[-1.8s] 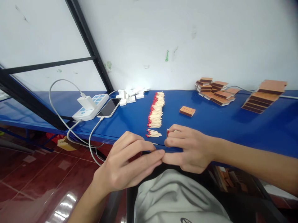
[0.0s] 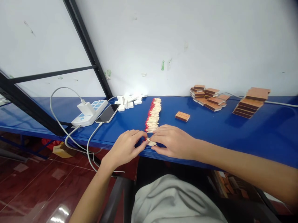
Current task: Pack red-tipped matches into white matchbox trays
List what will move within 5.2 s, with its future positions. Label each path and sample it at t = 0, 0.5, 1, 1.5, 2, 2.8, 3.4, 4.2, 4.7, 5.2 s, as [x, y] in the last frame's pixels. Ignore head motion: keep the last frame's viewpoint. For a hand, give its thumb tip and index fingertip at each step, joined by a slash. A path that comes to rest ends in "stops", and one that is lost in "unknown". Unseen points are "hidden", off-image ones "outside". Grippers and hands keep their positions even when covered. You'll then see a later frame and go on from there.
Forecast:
white matchbox tray: [164, 138] [164, 138] [164, 138] [164, 138] [164, 138] [164, 138] [172, 142] stops
bunch of red-tipped matches: [151, 142] [150, 143] [150, 143] [152, 143] [162, 134] [172, 139] [170, 141] [172, 140] [172, 141] hidden
left hand: [148, 142]/[147, 140] [150, 145]/[150, 142] [150, 144]/[148, 145] [151, 144]/[147, 148] [161, 137]/[157, 138] [173, 142]/[175, 139] [168, 145]/[170, 139] [169, 146]/[171, 141] [169, 145]/[171, 140] [169, 146]/[169, 140]
right hand: [153, 146]/[153, 145] [155, 144]/[154, 146] [155, 143]/[155, 145] [156, 142]/[154, 145] [166, 136]/[161, 136] [179, 142]/[177, 144] [175, 141]/[175, 145] [178, 139]/[172, 143] [173, 141]/[173, 139] [170, 143]/[170, 138]

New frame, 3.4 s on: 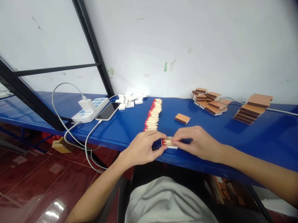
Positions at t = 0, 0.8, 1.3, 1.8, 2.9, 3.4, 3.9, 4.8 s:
left hand: [166, 146]/[169, 140] [166, 147]/[170, 143] [166, 147]/[169, 141] [167, 147]/[168, 141] [148, 131]/[149, 131] [149, 132]/[150, 134] [148, 133]/[150, 135] [145, 131]/[148, 131]
right hand: [173, 142]/[173, 147] [176, 141]/[170, 144] [171, 142]/[171, 140] [168, 144]/[168, 139] [167, 142]/[162, 139] [167, 140]/[160, 140] [164, 153]/[158, 138] [164, 152]/[157, 137]

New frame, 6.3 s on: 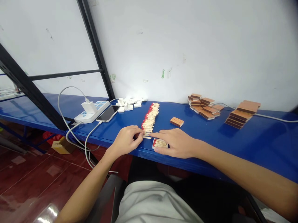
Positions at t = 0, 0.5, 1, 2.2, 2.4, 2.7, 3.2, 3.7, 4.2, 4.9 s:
left hand: [143, 134]/[144, 138] [144, 134]/[143, 139] [145, 134]/[142, 140] [144, 138]/[146, 140] [144, 139]/[146, 138] stops

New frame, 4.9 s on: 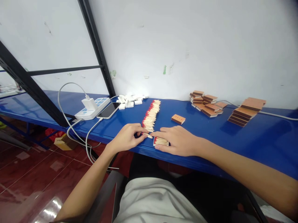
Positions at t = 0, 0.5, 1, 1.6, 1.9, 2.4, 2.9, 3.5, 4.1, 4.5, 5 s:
orange matchbox sleeve: [178, 119] [178, 119] [178, 119] [178, 119] [178, 119] [178, 119] [178, 119] [178, 119] [175, 124] [174, 128] [168, 134]
small bunch of red-tipped matches: [149, 136] [149, 136] [149, 136] [155, 135] [160, 138] hidden hidden hidden hidden hidden hidden
left hand: [147, 135]/[150, 135] [147, 135]/[147, 137] [147, 135]/[146, 139] [153, 135]/[153, 138] [158, 137]/[157, 141] [153, 131]/[146, 138] [147, 128]/[138, 134] [156, 142]/[158, 139] [160, 143]/[163, 131] [159, 142]/[162, 135] [158, 142]/[161, 133]
right hand: [156, 146]/[152, 137] [155, 146]/[151, 135] [155, 145]/[152, 135] [162, 147]/[166, 141] [161, 146]/[165, 140] [160, 146]/[164, 140] [164, 137]/[161, 138] [162, 137]/[164, 140] [172, 119]/[170, 117] [175, 131]/[165, 123] [170, 139]/[159, 130]

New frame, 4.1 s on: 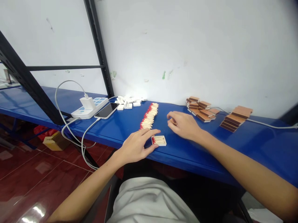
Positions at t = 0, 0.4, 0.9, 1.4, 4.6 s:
orange matchbox sleeve: [173, 127] [171, 130] [166, 136] [167, 137] [243, 110]
left hand: [157, 145]/[160, 133] [157, 144]/[159, 137] [156, 144]/[158, 135] [157, 145]/[157, 135] [139, 104]/[138, 98]
right hand: [170, 122]/[168, 120] [171, 134]/[162, 125] [167, 141]/[157, 132] [168, 143]/[156, 133] [182, 115]/[182, 117]

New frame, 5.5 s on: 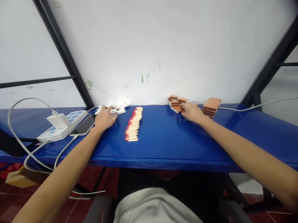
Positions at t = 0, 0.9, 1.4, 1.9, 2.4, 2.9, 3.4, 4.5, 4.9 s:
white matchbox tray: hidden [132, 152] [131, 153] [132, 154] [131, 154] [131, 154] [131, 154] [131, 154] [131, 158]
left hand: [116, 115]/[115, 110] [132, 146]/[135, 142] [124, 155]/[126, 142] [129, 160]/[128, 140] [130, 161]/[128, 140] [130, 161]/[129, 140] [130, 162]/[128, 140] [131, 163]/[128, 152] [131, 165]/[130, 153]
right hand: [182, 112]/[179, 108] [144, 130]/[146, 130] [142, 143]/[137, 141] [141, 144]/[135, 143] [141, 145]/[136, 144] [141, 144]/[135, 142] [140, 144]/[135, 144] [136, 147]/[129, 145] [139, 142]/[135, 143]

